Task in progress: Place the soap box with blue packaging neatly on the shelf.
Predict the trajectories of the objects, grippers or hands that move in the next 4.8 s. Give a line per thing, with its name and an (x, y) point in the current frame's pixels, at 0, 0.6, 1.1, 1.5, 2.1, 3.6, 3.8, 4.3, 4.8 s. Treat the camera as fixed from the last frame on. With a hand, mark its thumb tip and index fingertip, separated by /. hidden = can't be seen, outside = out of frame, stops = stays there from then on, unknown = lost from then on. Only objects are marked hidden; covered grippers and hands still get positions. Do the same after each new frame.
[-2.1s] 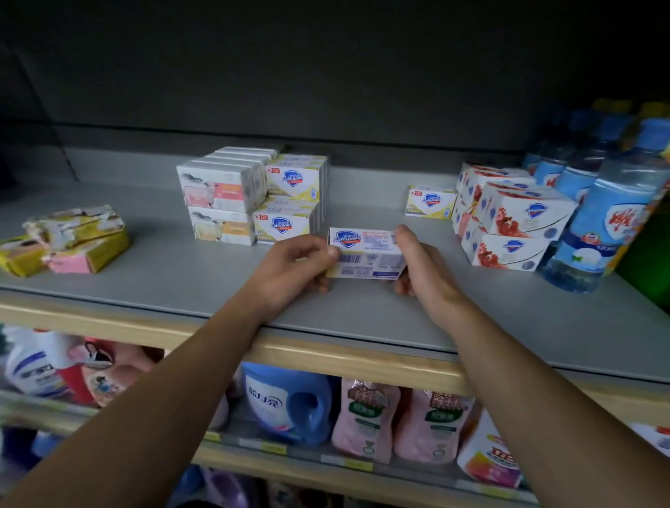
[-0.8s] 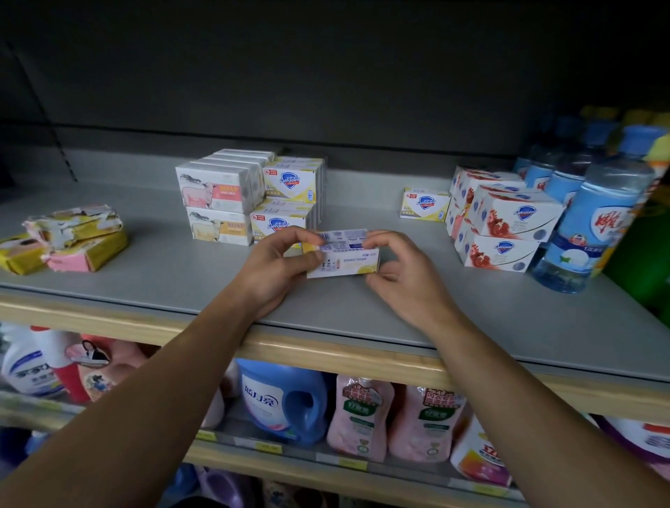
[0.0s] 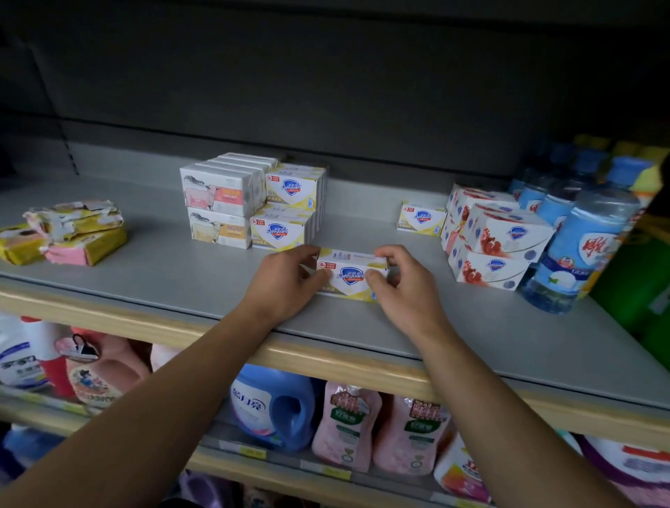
white and yellow Safeguard soap box: (351, 275) (332, 248) (279, 187) (279, 190) stops
white and yellow Safeguard soap box: (421, 219) (421, 219) (421, 219) (421, 219) (421, 219) (411, 230) (383, 249) (332, 260) (347, 258)
left hand: (327, 268)/(321, 251) (252, 275)/(228, 283) (251, 277)/(237, 274) (252, 277)/(243, 266) (288, 273)/(288, 249) (400, 224)/(394, 215) (372, 240)/(369, 240) (305, 248)/(312, 246) (315, 247)/(323, 255)
right hand: (369, 272)/(373, 256) (342, 250)/(347, 228) (290, 189)/(292, 173) (289, 196)/(293, 178) (412, 281)/(421, 264) (433, 293)/(437, 283) (425, 291)/(437, 258) (344, 265)/(349, 263) (381, 237)/(360, 273)

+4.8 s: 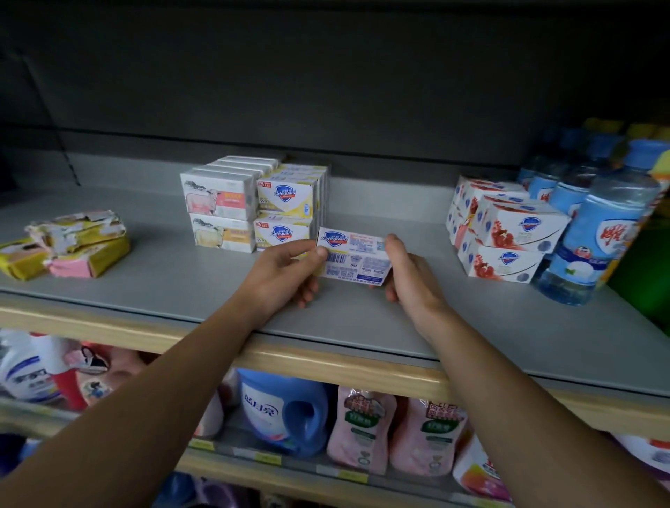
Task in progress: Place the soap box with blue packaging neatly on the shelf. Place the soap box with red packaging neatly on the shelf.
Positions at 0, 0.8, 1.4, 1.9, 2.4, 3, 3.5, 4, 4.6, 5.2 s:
white and yellow Safeguard soap box: (355, 258) (342, 260) (347, 255) (348, 274) (346, 274) (288, 203) (278, 201) stops
left hand: (321, 249)/(330, 256) (309, 250)/(318, 246) (320, 269)/(319, 242) (321, 277)/(316, 249) (267, 285)/(258, 262) (266, 291)/(256, 286) (266, 291)/(259, 282) (263, 291)/(254, 289) (470, 260)/(460, 233) (510, 231)/(500, 200)
right hand: (389, 235)/(368, 273) (369, 281)/(366, 249) (366, 273)/(370, 243) (369, 274)/(373, 255) (359, 280)/(363, 246) (302, 205)/(303, 179) (289, 202)/(292, 182) (362, 275)/(372, 247) (516, 324)/(526, 320) (519, 320)/(526, 316)

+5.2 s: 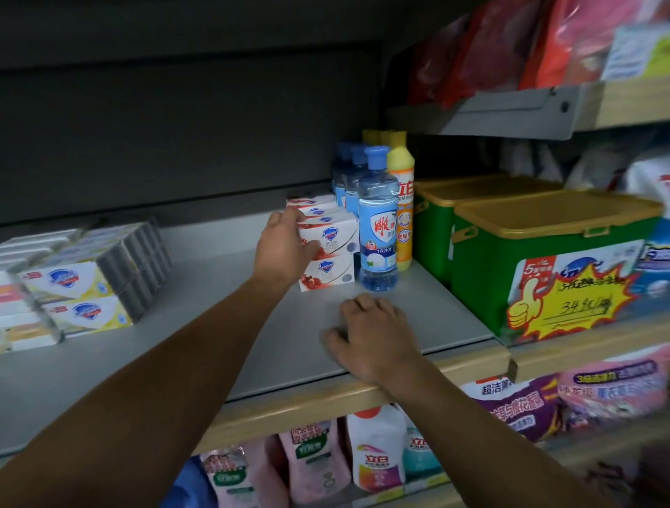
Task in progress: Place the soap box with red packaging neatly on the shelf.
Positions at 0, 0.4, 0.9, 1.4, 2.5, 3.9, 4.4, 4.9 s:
white and red Safeguard soap box: (326, 235) (285, 262) (194, 327) (205, 325) (193, 330) (192, 279) (182, 254) (180, 252)
left hand: (316, 242)/(301, 216) (265, 264)/(260, 249) (164, 328)/(172, 321) (163, 324)/(174, 334) (176, 351)/(169, 333) (105, 355)/(96, 352) (100, 356)/(109, 340) (108, 359)/(113, 334)
right hand: (328, 324)/(344, 315) (327, 326)/(340, 306) (209, 352)/(206, 284) (231, 285)/(233, 332) (224, 334)/(220, 297) (207, 276)/(203, 259) (188, 261)/(193, 237) (176, 264)/(187, 230)

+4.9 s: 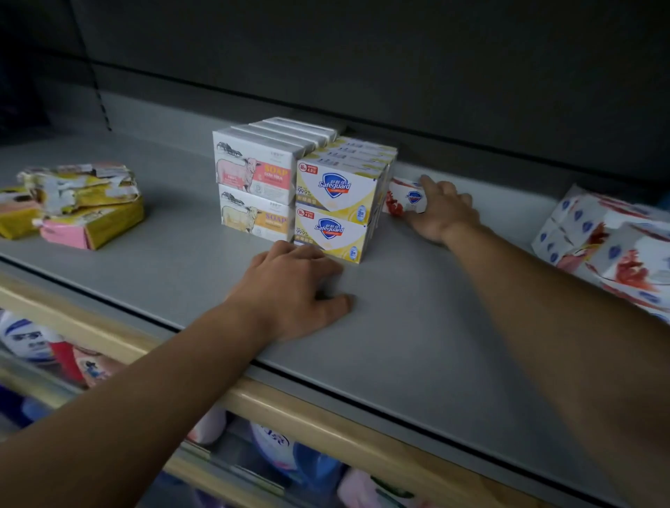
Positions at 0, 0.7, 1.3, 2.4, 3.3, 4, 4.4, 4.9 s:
white and red Safeguard soap box: (638, 302) (638, 302) (632, 319) (486, 339) (475, 318) (476, 330) (478, 325) (463, 277)
left hand: (353, 301)/(344, 266) (439, 322)/(439, 293) (644, 329)/(643, 286) (470, 325)/(475, 321) (442, 311)/(442, 301) (439, 338)/(446, 308) (422, 314)/(431, 283) (341, 301)/(327, 271)
right hand: (400, 211)/(423, 177) (591, 383)/(597, 341) outside (533, 410)/(558, 302) (506, 371)/(536, 286) (498, 373)/(512, 319) (515, 338)/(530, 303) (485, 292)/(496, 250)

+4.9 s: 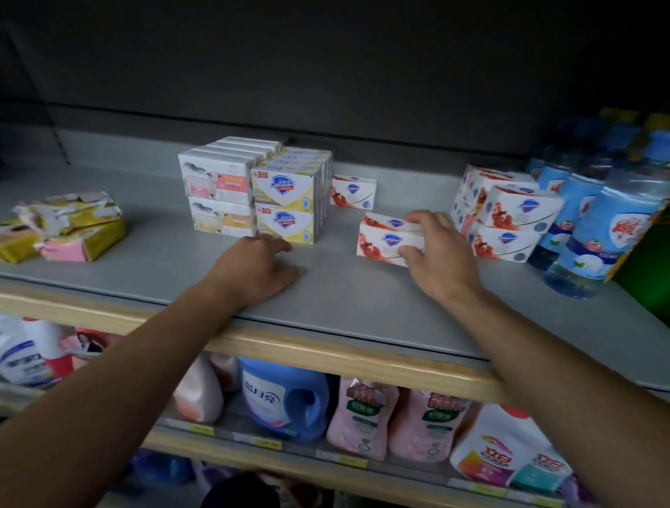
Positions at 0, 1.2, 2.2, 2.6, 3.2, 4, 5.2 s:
white and red Safeguard soap box: (389, 240) (354, 194) stops
white and red Safeguard soap box: (522, 208) (522, 208) (522, 208) (525, 211) (433, 271) (376, 266) (382, 254)
left hand: (300, 270)/(288, 251) (302, 267)/(290, 256) (518, 219)/(507, 190) (513, 216)/(503, 184) (410, 261)/(405, 255) (335, 231)/(349, 252) (350, 261)/(350, 239)
right hand: (404, 247)/(407, 216) (362, 217)/(375, 198) (523, 312)/(529, 300) (527, 312)/(529, 298) (449, 309)/(462, 237) (405, 263)/(403, 244) (410, 262)/(413, 234)

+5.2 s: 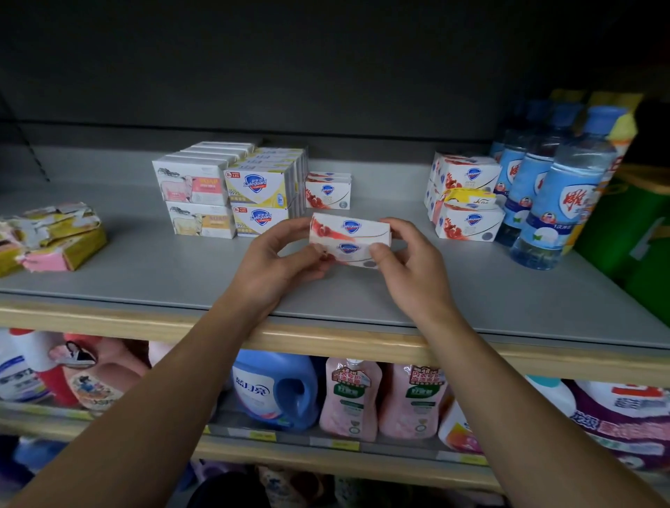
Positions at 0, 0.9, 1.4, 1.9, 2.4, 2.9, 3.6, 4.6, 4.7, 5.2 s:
white and red Safeguard soap box: (350, 240) (337, 219) (324, 198) stops
white and red Safeguard soap box: (469, 223) (469, 223) (469, 223) (469, 223) (469, 223) (470, 223) (459, 233) (327, 247) (324, 238) (313, 238)
left hand: (319, 249)/(319, 229) (289, 263)/(274, 264) (286, 263)/(279, 258) (289, 266)/(278, 260) (408, 243)/(405, 223) (460, 228)/(447, 201) (440, 231)/(429, 221) (296, 231)/(301, 231) (300, 227)/(304, 222) (292, 238)/(298, 222)
right hand: (376, 245)/(377, 220) (352, 221)/(342, 198) (332, 213)/(330, 181) (349, 235)/(356, 203) (484, 287)/(489, 271) (487, 283)/(490, 272) (484, 287)/(490, 271) (342, 225)/(337, 257) (342, 227)/(340, 245) (333, 249)/(344, 210)

